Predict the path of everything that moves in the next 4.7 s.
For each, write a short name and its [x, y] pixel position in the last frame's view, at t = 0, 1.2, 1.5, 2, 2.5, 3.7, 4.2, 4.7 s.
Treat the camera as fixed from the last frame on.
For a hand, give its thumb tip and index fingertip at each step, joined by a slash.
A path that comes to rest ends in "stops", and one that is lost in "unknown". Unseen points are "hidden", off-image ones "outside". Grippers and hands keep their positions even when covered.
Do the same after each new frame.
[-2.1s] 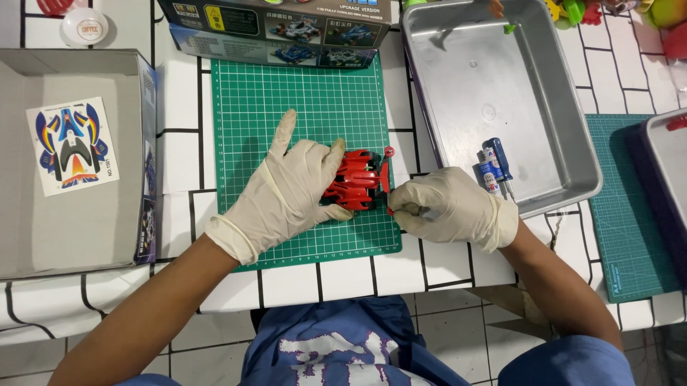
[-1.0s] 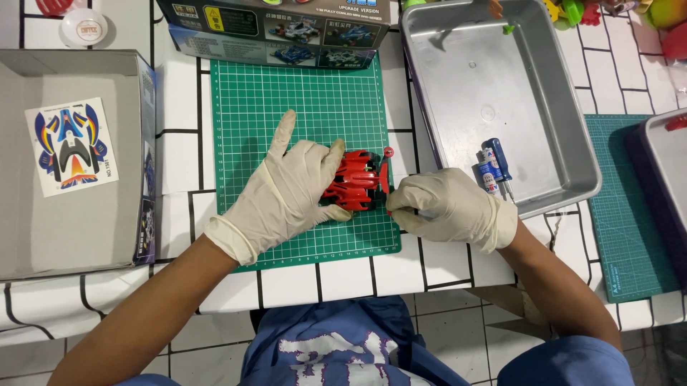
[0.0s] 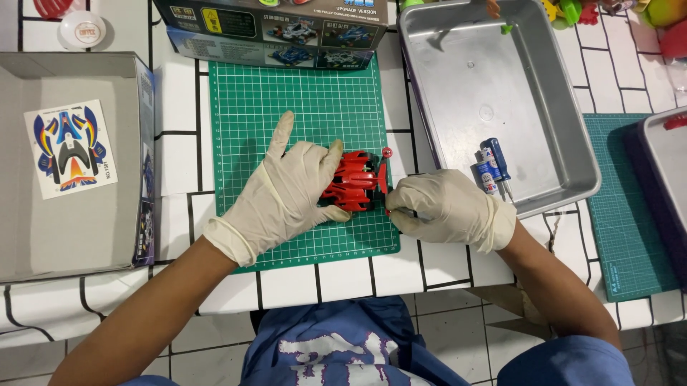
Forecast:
red toy race car: [342, 182] [343, 185] [343, 183] [343, 184] [342, 184] [329, 181] stops
left hand: [352, 220]/[338, 141] [350, 223]/[338, 145] [353, 229]/[337, 144] [356, 223]/[337, 145] [355, 226]/[337, 144] [372, 284]/[360, 223] [390, 287]/[372, 223] [387, 282]/[368, 208]
right hand: [394, 205]/[393, 208] [534, 55]/[541, 49] [525, 60]/[536, 52] [518, 75]/[531, 65] [515, 70]/[518, 62] [305, 117]/[297, 113] [299, 117]/[288, 113] [289, 134]/[285, 131]

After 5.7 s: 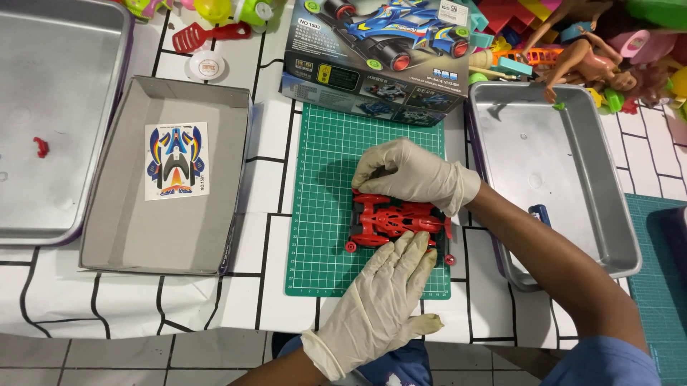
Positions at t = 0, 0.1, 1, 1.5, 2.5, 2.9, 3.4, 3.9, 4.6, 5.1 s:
right hand: [360, 189]/[356, 189] [358, 189]/[356, 188] [361, 189]/[355, 191] [357, 186]/[362, 194] [360, 185]/[370, 192] [359, 186]/[373, 195] [360, 187]/[371, 192] [355, 187]/[375, 193] [361, 191]/[359, 192] [359, 191]/[355, 190]

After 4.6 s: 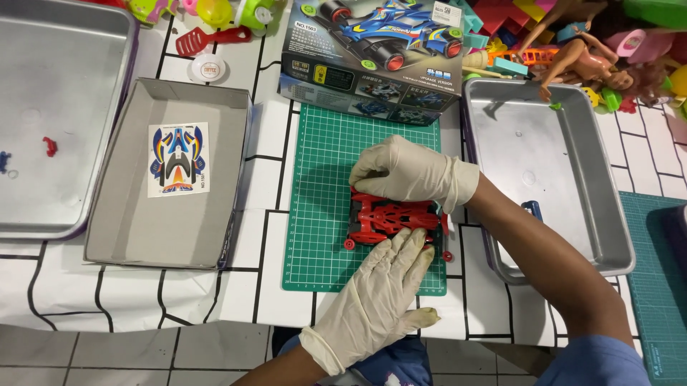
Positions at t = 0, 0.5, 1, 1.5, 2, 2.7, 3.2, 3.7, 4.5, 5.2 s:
red toy race car: [397, 221] [397, 220] [396, 221] [396, 220] [396, 222] [382, 229] [388, 220] [390, 217] [389, 208] [389, 208]
left hand: [440, 316]/[431, 248] [441, 316]/[430, 248] [440, 315]/[431, 248] [441, 316]/[429, 248] [441, 315]/[430, 249] [444, 316]/[432, 249] [440, 317]/[434, 251] [440, 315]/[434, 249] [331, 259]/[316, 244] [339, 256]/[333, 240]
right hand: [356, 187]/[354, 189] [354, 187]/[350, 187] [355, 189]/[353, 189] [351, 186]/[363, 191] [355, 186]/[359, 187] [355, 187]/[362, 182] [582, 161]/[570, 161] [568, 155]/[567, 161] [349, 246]/[347, 246] [345, 240]/[345, 243]

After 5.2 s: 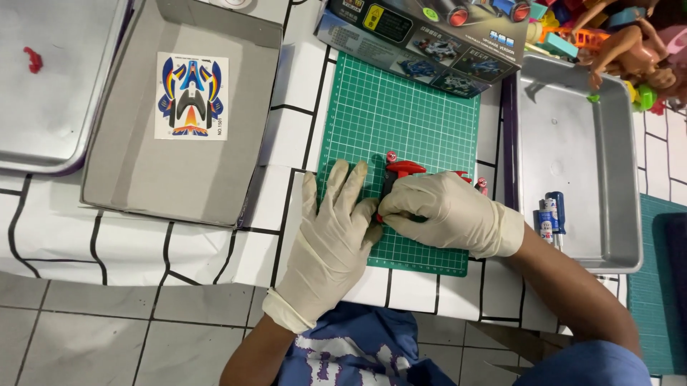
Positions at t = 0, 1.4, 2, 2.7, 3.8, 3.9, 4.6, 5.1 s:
blue-handled screwdriver: [558, 218] [558, 218] [558, 218] [558, 218] [558, 218] [558, 218] [559, 224] [566, 199]
left hand: [374, 227]/[370, 210] [378, 225]/[374, 210] [380, 226]/[376, 208] [381, 227]/[376, 207] [385, 229]/[377, 209] [385, 230]/[380, 209] [467, 247]/[461, 189] [460, 239]/[492, 188]
right hand: [387, 212]/[385, 214] [388, 217]/[390, 219] [386, 220]/[394, 220] [388, 220]/[385, 217] [388, 225]/[388, 222] [406, 225]/[402, 209] [559, 204]/[574, 227] [587, 188]/[577, 182]

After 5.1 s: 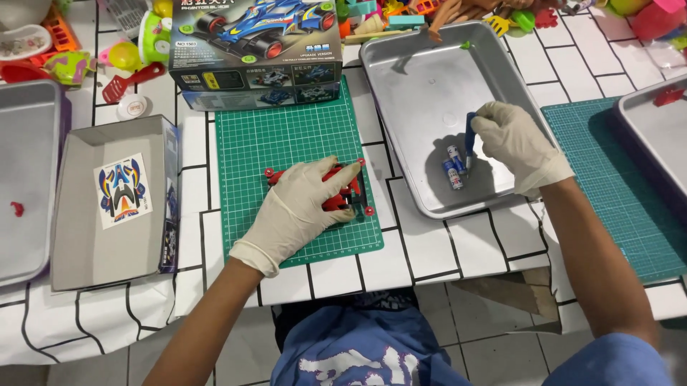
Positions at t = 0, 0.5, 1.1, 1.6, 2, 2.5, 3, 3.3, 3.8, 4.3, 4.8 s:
blue-handled screwdriver: [469, 143] [418, 102] [363, 125] [357, 128] [357, 127] [357, 128] [350, 131] [348, 131] [354, 128] [364, 139] [359, 174]
left hand: [353, 217]/[356, 164] [352, 220]/[346, 166] [353, 205]/[343, 172] [353, 207]/[342, 176] [353, 206]/[341, 176] [353, 205]/[342, 176] [352, 205]/[340, 173] [351, 206]/[342, 175] [352, 207]/[343, 175] [349, 200]/[338, 168] [348, 204]/[338, 168]
right hand: [472, 126]/[469, 124] [417, 101]/[411, 92] [359, 126]/[362, 97] [356, 132]/[355, 101] [357, 131]/[355, 100] [356, 133]/[351, 102] [354, 133]/[343, 98] [350, 138]/[345, 101] [355, 128]/[347, 94] [361, 139]/[364, 98] [362, 178]/[357, 155]

